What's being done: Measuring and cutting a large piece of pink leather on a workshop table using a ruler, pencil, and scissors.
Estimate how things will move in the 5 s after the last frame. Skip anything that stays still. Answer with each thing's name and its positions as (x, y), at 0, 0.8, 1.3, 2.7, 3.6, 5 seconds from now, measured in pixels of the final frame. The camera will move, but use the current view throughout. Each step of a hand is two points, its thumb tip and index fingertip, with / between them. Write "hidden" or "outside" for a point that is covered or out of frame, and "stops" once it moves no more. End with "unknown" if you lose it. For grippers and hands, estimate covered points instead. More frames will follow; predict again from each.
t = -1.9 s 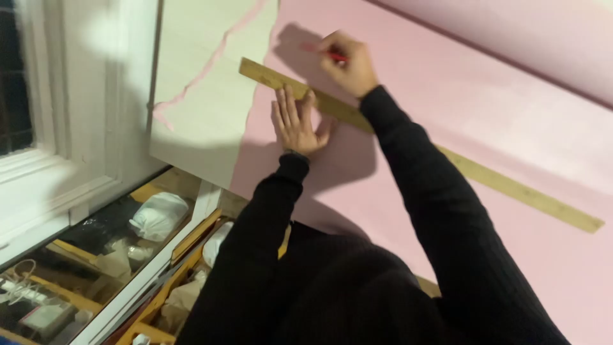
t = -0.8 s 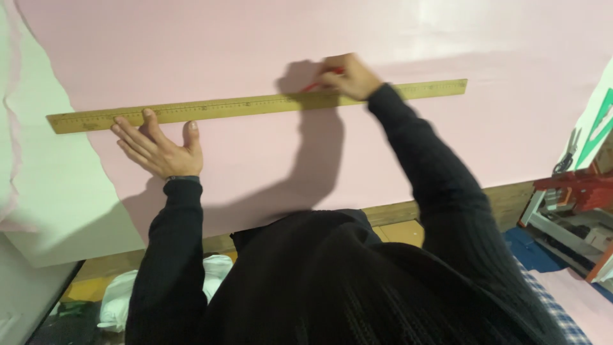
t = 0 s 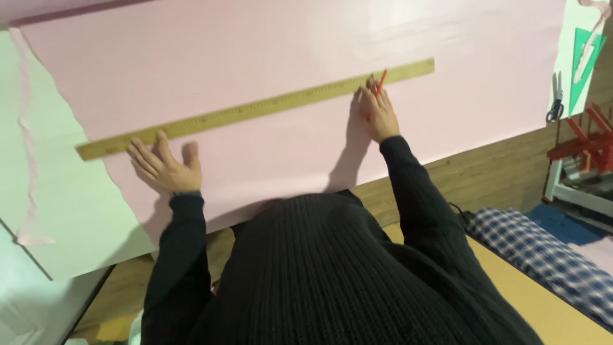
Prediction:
long wooden ruler: (263, 107) (380, 72) (420, 52) (416, 50) (413, 54) (430, 47)
red pencil: (377, 92) (476, 65) (511, 44) (510, 44) (510, 49) (511, 44)
left hand: (194, 142)/(160, 132) (321, 117)/(289, 93) (354, 90)/(327, 71) (360, 83)/(337, 63) (359, 85)/(336, 66) (355, 84)/(334, 68)
right hand: (363, 112)/(364, 85) (454, 81)/(465, 60) (484, 61)/(494, 41) (490, 57)/(497, 40) (490, 60)/(496, 47) (491, 56)/(493, 46)

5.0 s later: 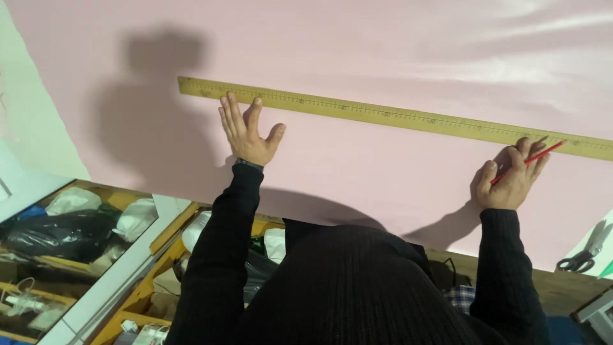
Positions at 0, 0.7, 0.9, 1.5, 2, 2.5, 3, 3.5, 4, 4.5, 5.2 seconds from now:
long wooden ruler: (402, 118) (396, 117) (389, 117) (379, 114) (375, 116) (381, 116) (387, 148) (457, 155) (494, 141) (492, 136) (494, 134)
red pencil: (529, 161) (551, 158) (479, 93) (258, 76) (353, 90) outside (526, 179) (607, 187) outside outside outside
left hand: (284, 124)/(257, 98) (284, 124)/(256, 97) (283, 125)/(256, 98) (284, 123)/(258, 99) (287, 125)/(264, 100) (290, 126)/(266, 99) (293, 146)/(276, 126) (360, 168)/(334, 140) (390, 118)/(348, 113) (393, 127)/(353, 113) (401, 125)/(361, 110)
right hand: (492, 162)/(508, 150) (521, 165)/(529, 148) (482, 112)/(483, 87) (256, 80)/(253, 76) (354, 90)/(353, 85) outside (497, 185)/(517, 173) (557, 195)/(590, 182) (601, 200)/outside (590, 195)/outside (605, 192)/outside

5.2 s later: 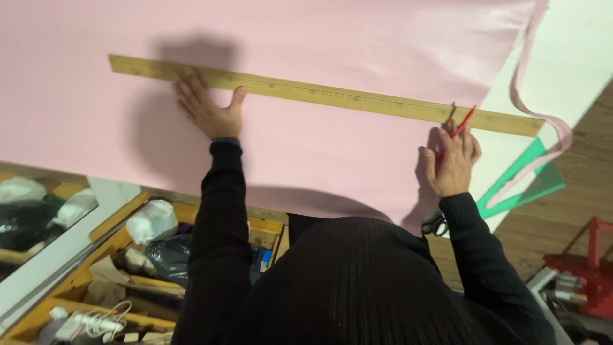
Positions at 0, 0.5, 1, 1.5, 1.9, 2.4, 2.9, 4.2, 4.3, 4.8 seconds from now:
long wooden ruler: (321, 94) (308, 91) (312, 91) (305, 94) (286, 97) (292, 96) (270, 135) (140, 306) (140, 309) (80, 263)
red pencil: (458, 130) (531, 120) (508, 116) (367, 91) (235, 69) (382, 97) (453, 292) (168, 304) (161, 304) (111, 248)
left hand: (247, 90)/(187, 69) (242, 99)/(190, 75) (243, 97)/(188, 74) (245, 91)/(182, 75) (244, 93)/(177, 80) (248, 94)/(186, 76) (186, 155)/(156, 141) (84, 299)/(62, 276) (84, 300)/(59, 277) (9, 243)/outside
right hand: (426, 149)/(441, 131) (540, 121)/(527, 115) (508, 111)/(506, 115) (365, 85)/(368, 93) (230, 65)/(234, 61) (379, 93)/(379, 93) (459, 299)/(450, 286) (159, 303)/(162, 303) (151, 304)/(156, 303) (111, 251)/(108, 248)

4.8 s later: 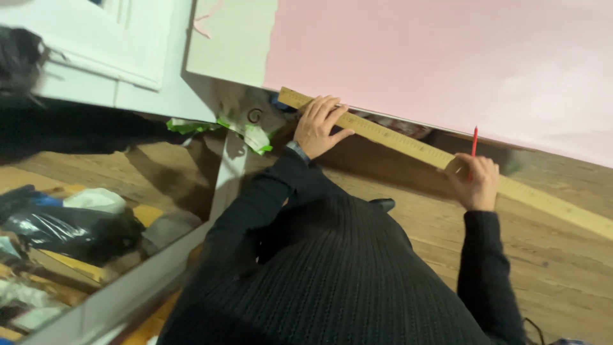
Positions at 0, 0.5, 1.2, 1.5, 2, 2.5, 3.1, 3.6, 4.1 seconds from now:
long wooden ruler: (445, 162) (395, 86) (377, 92) (376, 95) (384, 92) (379, 92) (393, 82) (408, 96) (408, 104)
red pencil: (473, 153) (431, 83) (430, 99) (435, 102) (432, 99) (436, 100) (459, 81) (449, 89) (442, 89)
left hand: (353, 135)/(345, 108) (317, 80)/(321, 65) (313, 91)/(315, 75) (314, 92)/(316, 76) (314, 88)/(312, 70) (312, 83)/(315, 71) (315, 81)/(318, 69) (318, 87)/(318, 80) (313, 91)/(316, 82)
right hand: (443, 171)/(458, 158) (416, 110)/(423, 99) (418, 110)/(424, 100) (423, 114)/(427, 106) (418, 109)/(425, 104) (419, 114)/(427, 106) (483, 84)/(463, 85) (457, 89)/(449, 80) (436, 81)/(440, 77)

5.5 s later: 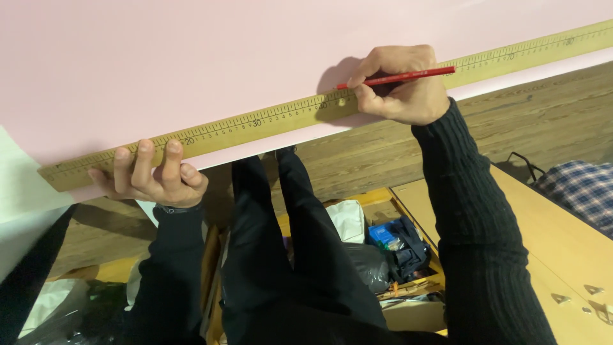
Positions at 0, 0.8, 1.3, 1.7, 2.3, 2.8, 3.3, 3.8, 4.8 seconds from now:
long wooden ruler: (354, 100) (353, 98) (352, 99) (354, 104) (269, 12) outside outside outside outside
red pencil: (396, 78) (394, 75) (392, 73) (400, 99) outside outside outside outside outside
left hand: (183, 169)/(175, 142) (186, 172)/(177, 143) (186, 168)/(177, 142) (206, 177)/(174, 144) (179, 114)/(112, 47) (170, 96)/(85, 34) (163, 91)/(62, 27) (188, 110)/(128, 50) (181, 102)/(130, 49)
right hand: (353, 85)/(360, 81) (354, 80)/(357, 77) (353, 79)/(357, 75) (370, 104)/(367, 91) (375, 2)/outside outside outside outside outside

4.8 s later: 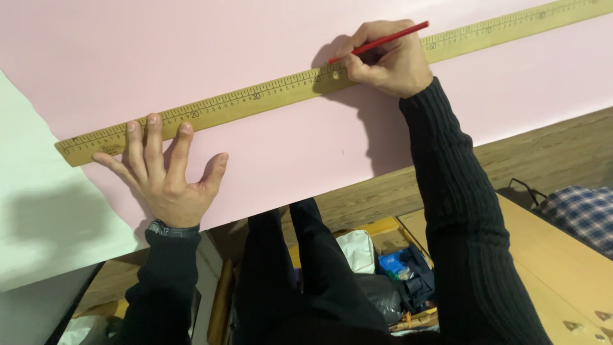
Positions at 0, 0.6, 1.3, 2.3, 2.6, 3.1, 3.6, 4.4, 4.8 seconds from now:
long wooden ruler: (350, 73) (347, 73) (366, 69) (319, 144) (322, 149) (326, 153) (325, 147) stops
red pencil: (377, 43) (377, 40) (422, 54) (354, 251) (357, 249) (362, 247) stops
left hand: (224, 157)/(190, 122) (222, 158)/(187, 122) (223, 155)/(187, 121) (300, 100)/(281, 16) (296, 96)/outside (298, 94)/outside (297, 91)/outside (294, 86)/outside (288, 90)/outside
right hand: (349, 58)/(347, 55) (346, 54)/(345, 54) (402, 58)/(399, 31) (333, 250)/(351, 232) (336, 246)/(355, 228) stops

